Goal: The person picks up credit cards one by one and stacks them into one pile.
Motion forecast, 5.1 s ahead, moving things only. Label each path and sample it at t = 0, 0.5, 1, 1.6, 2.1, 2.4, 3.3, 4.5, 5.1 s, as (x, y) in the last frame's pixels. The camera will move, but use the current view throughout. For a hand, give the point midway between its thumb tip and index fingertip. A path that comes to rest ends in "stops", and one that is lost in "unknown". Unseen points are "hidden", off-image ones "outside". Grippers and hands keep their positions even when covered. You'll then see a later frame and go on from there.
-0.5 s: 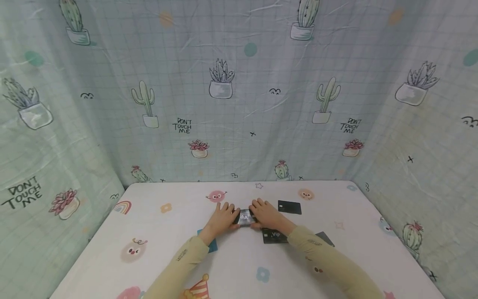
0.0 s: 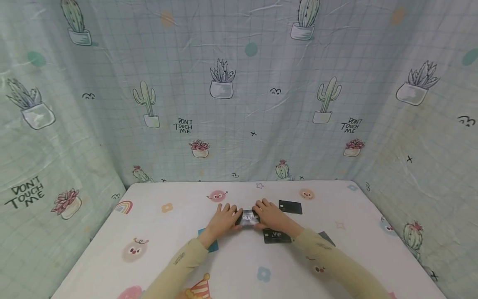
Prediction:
black VIP card with gold chip: (248, 218) (252, 222) (256, 227) (261, 230) (266, 232) (270, 232) (277, 232) stops
left hand: (240, 219) (244, 223) (247, 229) (253, 233) (255, 234) (258, 234) (266, 233) (267, 238) (266, 238)
right hand: (252, 219) (256, 224) (259, 229) (265, 231) (272, 232) (277, 233) (285, 234) stops

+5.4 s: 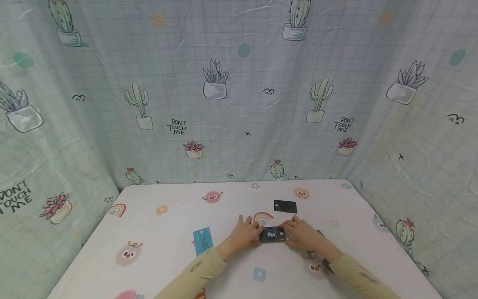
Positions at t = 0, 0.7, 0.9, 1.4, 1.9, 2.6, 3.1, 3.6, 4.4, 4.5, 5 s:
left hand: (261, 237) (263, 236) (265, 237) (279, 238) (297, 238) (314, 241) (309, 246) stops
right hand: (281, 236) (286, 235) (290, 235) (302, 237) (317, 238) (321, 239) stops

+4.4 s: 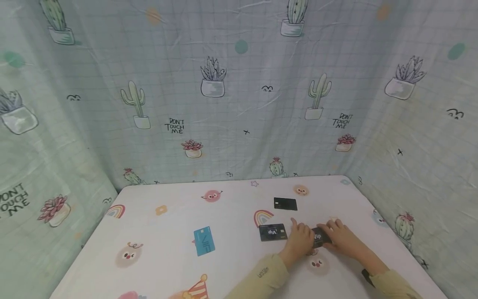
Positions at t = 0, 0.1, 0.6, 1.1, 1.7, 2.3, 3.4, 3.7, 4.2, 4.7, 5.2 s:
dark gray VIP card: (317, 237) (318, 237) (319, 238) (319, 238) (317, 238) (312, 235) (292, 230) (285, 228) (279, 227) (275, 229) (274, 229)
left hand: (312, 242) (312, 243) (312, 243) (313, 243) (310, 240) (305, 235) (282, 230) (275, 228) (269, 228) (264, 231) (263, 232)
right hand: (321, 236) (321, 236) (322, 238) (323, 240) (321, 239) (317, 237) (296, 231) (291, 230) (286, 229) (282, 230) (280, 230)

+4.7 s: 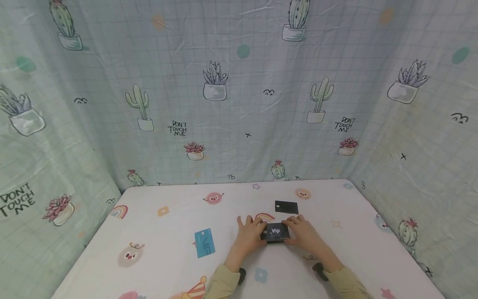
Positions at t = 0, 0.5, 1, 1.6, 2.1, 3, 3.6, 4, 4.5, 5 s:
left hand: (265, 233) (264, 235) (263, 236) (263, 237) (263, 238) (263, 238) (264, 238) (264, 237) (268, 234) (270, 225)
right hand: (283, 233) (280, 233) (280, 236) (280, 236) (280, 237) (280, 237) (280, 236) (280, 236) (285, 234) (290, 226)

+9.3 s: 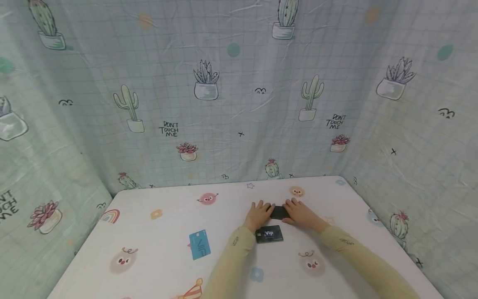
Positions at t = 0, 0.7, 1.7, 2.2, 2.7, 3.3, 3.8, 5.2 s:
plain black card: (279, 213) (279, 211) (278, 210) (277, 209) (277, 210) (275, 214) (273, 220) (270, 228)
left hand: (271, 212) (271, 211) (272, 211) (270, 211) (270, 211) (268, 215) (265, 221) (260, 231)
right hand: (282, 214) (284, 214) (281, 212) (280, 211) (280, 212) (279, 216) (276, 221) (276, 229)

